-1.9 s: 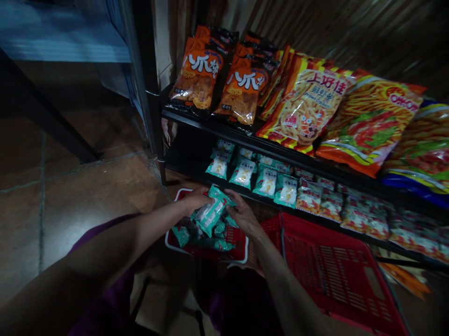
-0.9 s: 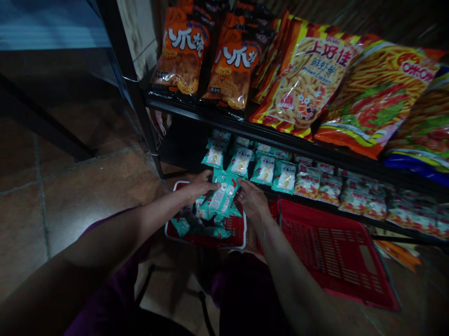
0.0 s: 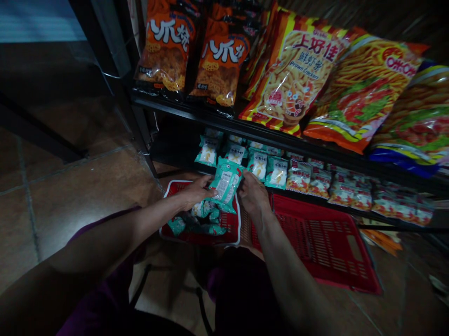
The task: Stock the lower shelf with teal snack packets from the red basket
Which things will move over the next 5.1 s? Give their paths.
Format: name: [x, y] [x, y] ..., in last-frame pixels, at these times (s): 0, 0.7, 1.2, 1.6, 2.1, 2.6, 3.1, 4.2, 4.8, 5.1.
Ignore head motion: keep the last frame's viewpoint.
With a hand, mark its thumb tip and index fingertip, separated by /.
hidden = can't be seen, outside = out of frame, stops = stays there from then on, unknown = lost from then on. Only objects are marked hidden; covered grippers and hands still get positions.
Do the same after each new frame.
teal snack packet: [225, 184] [218, 166] [214, 167] [210, 175] [208, 175] [211, 179] [216, 176] [208, 176] [221, 174] [214, 176]
left hand: [220, 194]/[221, 179] [215, 176]/[211, 169] [214, 170]/[211, 168] [201, 153]/[191, 149] [204, 158]/[203, 160] [203, 156]/[200, 159] [202, 156]/[203, 161] [199, 160]/[198, 164] [202, 160]/[203, 159] [199, 156]/[200, 158]
right hand: [242, 170]/[242, 172] [222, 183]/[227, 169] [216, 187]/[223, 169] [217, 192]/[219, 173] [223, 189]/[225, 177] [232, 181]/[233, 180] [235, 179]/[237, 179] [223, 192]/[220, 193] [240, 181]/[244, 185] [230, 185]/[232, 186]

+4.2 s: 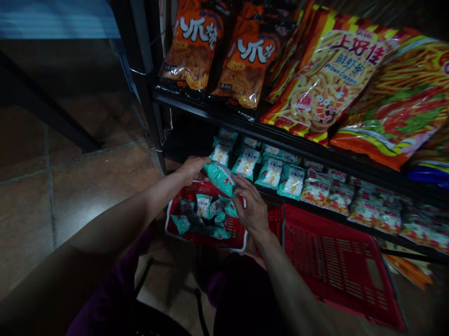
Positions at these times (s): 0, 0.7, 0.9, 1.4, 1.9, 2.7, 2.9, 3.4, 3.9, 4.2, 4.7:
teal snack packet: [220, 178] [234, 177] [226, 178] [225, 180] [228, 179] stops
left hand: [213, 160]/[211, 164] [215, 161]/[217, 161] [213, 157]/[214, 159] [215, 158]/[214, 161] [215, 159]/[215, 159] [210, 155]/[207, 159] [210, 154]/[207, 158] [214, 158]/[213, 161] [227, 173]/[227, 170] [225, 176]/[224, 171] [225, 176]/[223, 170]
right hand: [235, 196]/[231, 196] [254, 186]/[257, 191] [243, 189]/[245, 190] [238, 192]/[241, 195] [239, 191]/[242, 191] [239, 188]/[243, 190] [240, 188]/[244, 191] [239, 189]/[243, 188] [234, 189]/[238, 190] stops

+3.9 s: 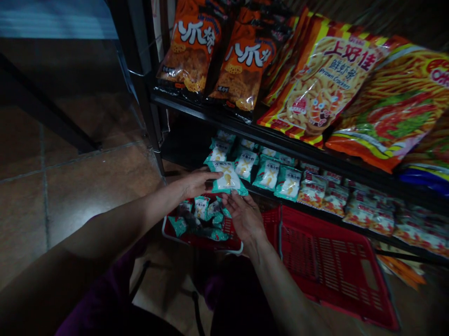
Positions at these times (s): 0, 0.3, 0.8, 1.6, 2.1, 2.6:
teal snack packet: [226, 178] [226, 178] [226, 178] [216, 183] [212, 185] [208, 196]
left hand: [224, 175]/[224, 172] [222, 178]/[221, 172] [222, 177]/[220, 172] [215, 158]/[213, 159] [210, 158]/[205, 159] [218, 173]/[216, 175]
right hand: [232, 191]/[235, 192] [230, 192]/[235, 192] [230, 192]/[234, 193] [228, 200]/[233, 198] [225, 199]/[227, 196] [214, 201]/[219, 186]

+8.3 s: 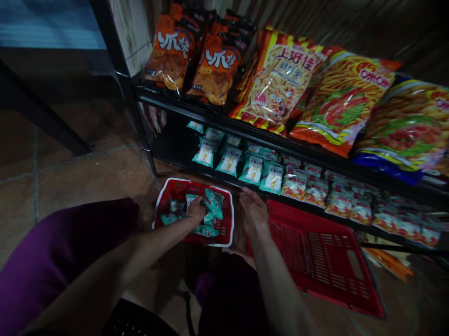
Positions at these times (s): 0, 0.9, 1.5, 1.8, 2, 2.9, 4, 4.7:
teal snack packet: [213, 204] [224, 194] [206, 183] [203, 193] [205, 188] [208, 180] [216, 188] [215, 188]
left hand: [205, 205]/[208, 201] [211, 194]/[211, 190] [199, 167]/[196, 163] [200, 170]/[199, 165] [197, 158]/[197, 159] [203, 165]/[204, 164] [217, 182]/[214, 178] [216, 185]/[214, 180]
right hand: [242, 193]/[243, 190] [237, 182]/[238, 183] [220, 191]/[224, 186] [214, 190]/[208, 188] [215, 188]/[210, 185] [219, 186]/[216, 184] [224, 180]/[224, 176] [224, 181]/[224, 179]

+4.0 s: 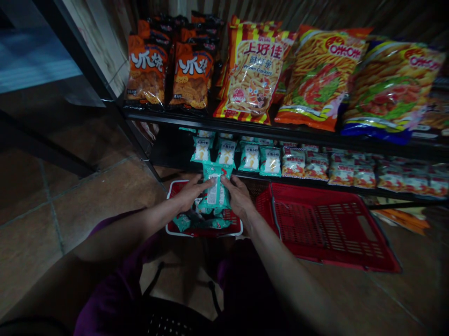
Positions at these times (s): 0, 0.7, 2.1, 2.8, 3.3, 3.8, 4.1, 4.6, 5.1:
teal snack packet: [216, 186] [215, 185] [208, 172] [201, 174] [201, 175] [204, 179] [204, 179] [207, 183] [209, 182]
left hand: [215, 180]/[212, 176] [215, 183]/[213, 178] [207, 177]/[203, 168] [203, 166]/[198, 165] [204, 167]/[199, 164] [210, 175]/[203, 168] [211, 174]/[203, 168] [212, 175]/[206, 168] [210, 175]/[206, 170]
right hand: [221, 177]/[222, 173] [221, 178]/[222, 175] [215, 186]/[220, 182] [211, 188]/[213, 182] [214, 184]/[213, 184] [216, 183]/[217, 180] [217, 181]/[215, 178] [216, 182]/[215, 181] [219, 181]/[220, 177]

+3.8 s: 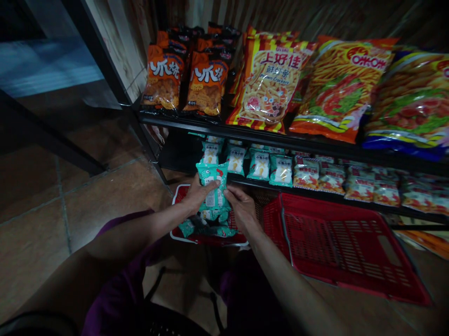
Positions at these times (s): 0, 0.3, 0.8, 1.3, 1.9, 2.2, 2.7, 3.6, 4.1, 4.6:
teal snack packet: [213, 186] [212, 186] [215, 190] [217, 189] [215, 184] [218, 186] [223, 184] [211, 189] [211, 194] [221, 196]
left hand: [219, 181]/[211, 174] [220, 181]/[212, 174] [222, 182]/[215, 175] [219, 182]/[215, 177] [214, 181]/[211, 176] [208, 177]/[213, 176] [206, 171]/[208, 172] [206, 167]/[205, 170] [210, 172]/[209, 175] [215, 179]/[216, 184]
right hand: [224, 190]/[225, 187] [226, 189]/[223, 185] [225, 189]/[223, 188] [227, 189]/[228, 185] [214, 200]/[220, 182] [212, 202]/[223, 179] [232, 198]/[228, 184] [217, 195]/[216, 189] [229, 185]/[227, 183] [237, 184]/[236, 184]

